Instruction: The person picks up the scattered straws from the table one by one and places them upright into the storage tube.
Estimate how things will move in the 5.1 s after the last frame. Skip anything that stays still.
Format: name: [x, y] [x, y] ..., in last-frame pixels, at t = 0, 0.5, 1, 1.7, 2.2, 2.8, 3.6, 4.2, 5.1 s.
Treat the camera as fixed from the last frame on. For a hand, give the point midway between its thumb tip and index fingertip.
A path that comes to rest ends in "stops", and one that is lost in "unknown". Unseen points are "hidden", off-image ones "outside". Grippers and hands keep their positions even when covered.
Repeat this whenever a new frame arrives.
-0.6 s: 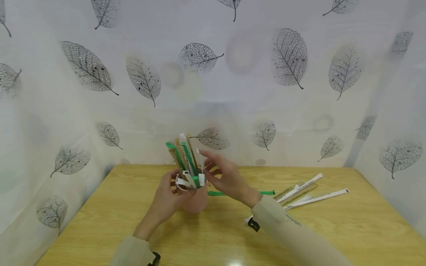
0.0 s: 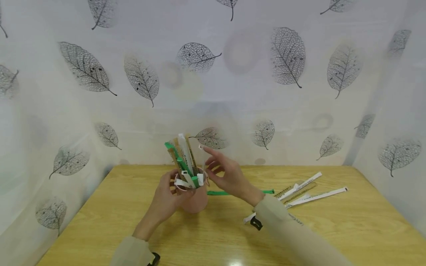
green wrapped straw: [225, 193] [225, 193] [227, 194] [229, 178] [240, 169] [220, 147] [204, 156] [202, 168] [203, 167]
right hand: [205, 162] [218, 177] [226, 195] [225, 175] [226, 156] [223, 131] [206, 143] [200, 162] [205, 163]

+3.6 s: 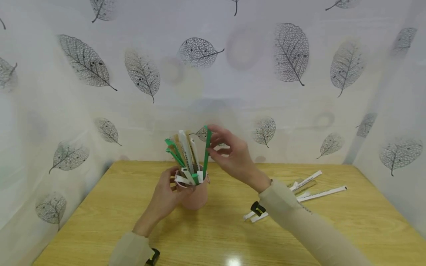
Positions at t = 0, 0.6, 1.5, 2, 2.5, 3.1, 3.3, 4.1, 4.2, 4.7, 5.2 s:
green wrapped straw: [206, 154] [204, 165] [205, 164] stops
white paper-wrapped straw: [250, 215] [250, 215] [250, 215] [250, 215] [250, 215] [246, 216] [246, 212] [259, 178] [258, 178] [243, 161] [222, 152]
right hand: [208, 140] [201, 159] [206, 160] [236, 184] [253, 211] [248, 216] [247, 211] [248, 166] [249, 160] [245, 143] [232, 132]

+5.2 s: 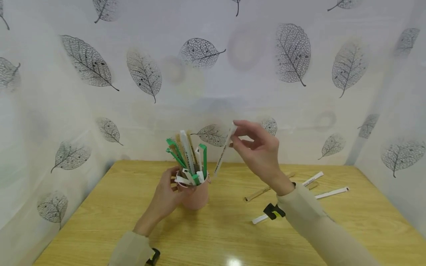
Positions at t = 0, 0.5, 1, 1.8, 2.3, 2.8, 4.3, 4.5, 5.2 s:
white paper-wrapped straw: [224, 151] [217, 146] [205, 145] [203, 159] [204, 161] [204, 161] [196, 169] stops
white paper-wrapped straw: [262, 218] [262, 218] [262, 218] [262, 218] [262, 218] [262, 218] [262, 218] [264, 215] [297, 205]
right hand: [234, 132] [225, 123] [207, 124] [201, 148] [202, 152] [204, 151] [258, 215] [259, 220] [256, 220]

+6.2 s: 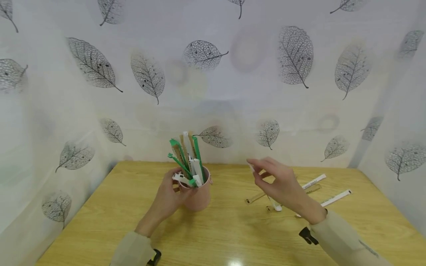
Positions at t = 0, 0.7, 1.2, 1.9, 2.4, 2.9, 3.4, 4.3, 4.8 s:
white paper-wrapped straw: [266, 189] [238, 166] [222, 148] [207, 151] [204, 158] [204, 161] [199, 169] stops
right hand: [251, 170] [240, 142] [225, 125] [207, 130] [204, 149] [204, 154] [231, 164] [270, 208] [268, 211]

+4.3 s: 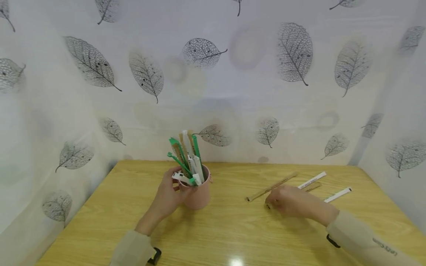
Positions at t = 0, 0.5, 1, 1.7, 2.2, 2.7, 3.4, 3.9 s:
brown paper-wrapped straw: [309, 189] [311, 194] [265, 190] [264, 170] [243, 152] [221, 142] [205, 151] [205, 161]
right hand: [270, 207] [268, 209] [262, 192] [254, 149] [243, 126] [226, 114] [205, 127] [203, 144]

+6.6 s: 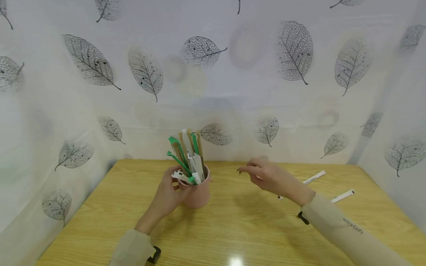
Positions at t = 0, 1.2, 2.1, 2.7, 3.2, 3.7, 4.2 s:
brown paper-wrapped straw: [244, 170] [224, 140] [206, 150] [205, 160] [205, 163] stops
right hand: [244, 171] [228, 115] [206, 131] [202, 148] [203, 154] [216, 156] [273, 192]

